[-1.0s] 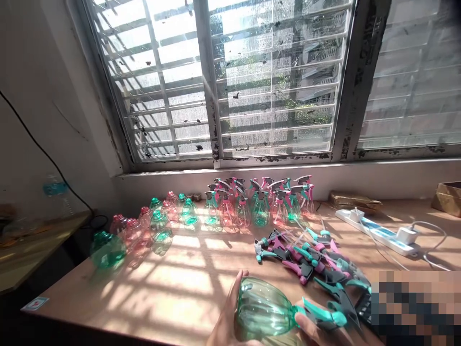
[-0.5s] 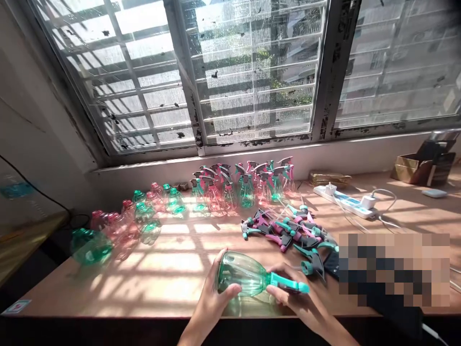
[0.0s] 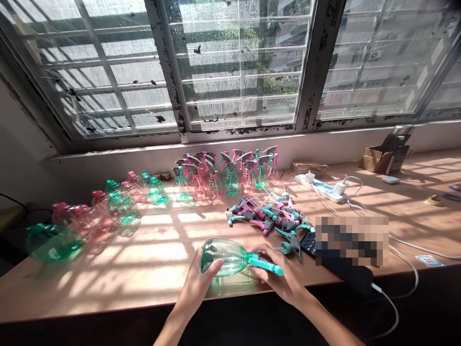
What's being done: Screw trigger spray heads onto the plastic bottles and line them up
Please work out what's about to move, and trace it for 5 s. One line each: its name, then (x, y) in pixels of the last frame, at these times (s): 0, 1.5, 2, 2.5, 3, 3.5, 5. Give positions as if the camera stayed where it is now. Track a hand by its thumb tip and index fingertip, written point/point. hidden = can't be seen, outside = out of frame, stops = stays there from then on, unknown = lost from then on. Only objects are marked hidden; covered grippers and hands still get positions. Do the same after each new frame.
green plastic bottle: (225, 258) (234, 255) (234, 253) (232, 258) (233, 251) (234, 251) (227, 271)
left hand: (219, 256)/(216, 241) (228, 274)/(211, 236) (224, 271)/(215, 238) (226, 277)/(211, 237) (222, 268)/(216, 238) (219, 265)/(218, 248) (235, 291)/(219, 259)

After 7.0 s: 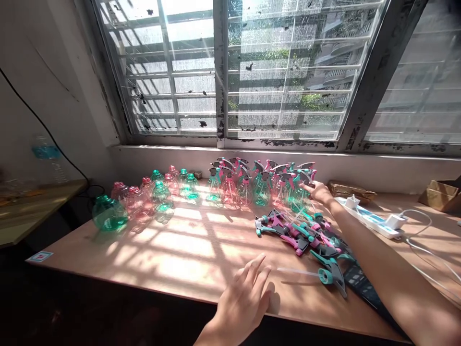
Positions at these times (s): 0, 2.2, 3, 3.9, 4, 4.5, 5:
green plastic bottle: (109, 214) (181, 252) (256, 261) (235, 251) (241, 254) (273, 272) (262, 260)
teal and grey trigger spray head: (334, 276) (334, 276) (311, 269) (305, 277) (301, 278) (303, 282) (299, 282)
left hand: (268, 291)/(271, 268) (191, 236)/(179, 221) (259, 269)/(244, 237) (223, 263)/(244, 239) (227, 267)/(251, 245) (261, 283)/(248, 242) (253, 260)/(246, 251)
right hand: (302, 184)/(304, 186) (333, 257)/(327, 256) (309, 278)/(308, 252) (300, 282)/(297, 274) (297, 285)/(295, 276) (289, 283)/(286, 271) (285, 287)/(281, 269)

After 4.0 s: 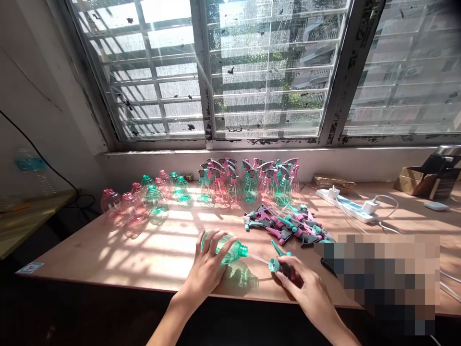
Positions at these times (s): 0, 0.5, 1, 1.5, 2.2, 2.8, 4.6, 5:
green plastic bottle: (224, 248) (248, 259) (241, 251) (245, 256) (249, 257) (250, 253) (250, 256) (250, 258)
left hand: (215, 263)/(236, 240) (245, 273)/(231, 237) (237, 253)/(232, 245) (243, 268)/(230, 234) (243, 272)/(232, 236) (240, 265)/(232, 235) (241, 271)/(230, 236) (240, 274)/(228, 234)
right hand: (279, 272)/(278, 265) (272, 271)/(269, 261) (266, 275)/(264, 259) (273, 265)/(270, 255) (275, 264)/(274, 259) (275, 263)/(274, 256) (275, 264)/(275, 256) (274, 266)/(273, 257)

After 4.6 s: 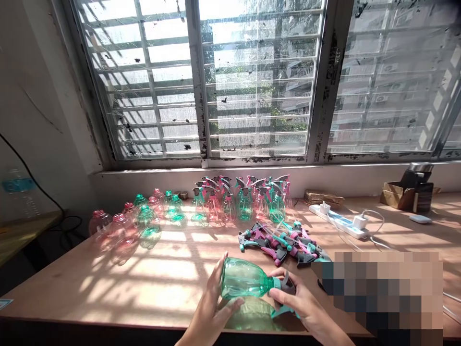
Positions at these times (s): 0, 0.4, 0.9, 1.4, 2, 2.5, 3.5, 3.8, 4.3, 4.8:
left hand: (237, 298)/(226, 257) (236, 301)/(223, 256) (235, 297)/(224, 255) (237, 294)/(226, 257) (240, 302)/(226, 257) (240, 303)/(225, 256) (239, 308)/(220, 254) (236, 299)/(225, 257) (238, 304)/(225, 256) (239, 311)/(226, 256)

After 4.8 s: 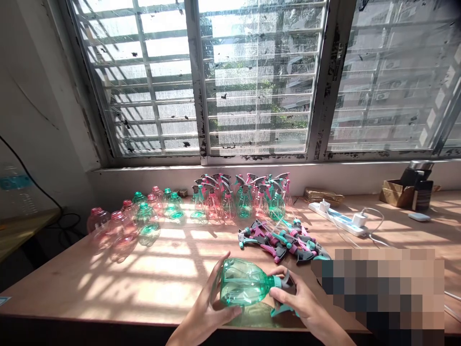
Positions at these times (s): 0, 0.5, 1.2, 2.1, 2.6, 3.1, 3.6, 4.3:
left hand: (238, 309)/(226, 253) (239, 306)/(222, 253) (235, 294)/(222, 252) (237, 299)/(223, 254) (238, 299)/(224, 254) (239, 307)/(224, 253) (237, 306)/(219, 253) (235, 297)/(222, 254)

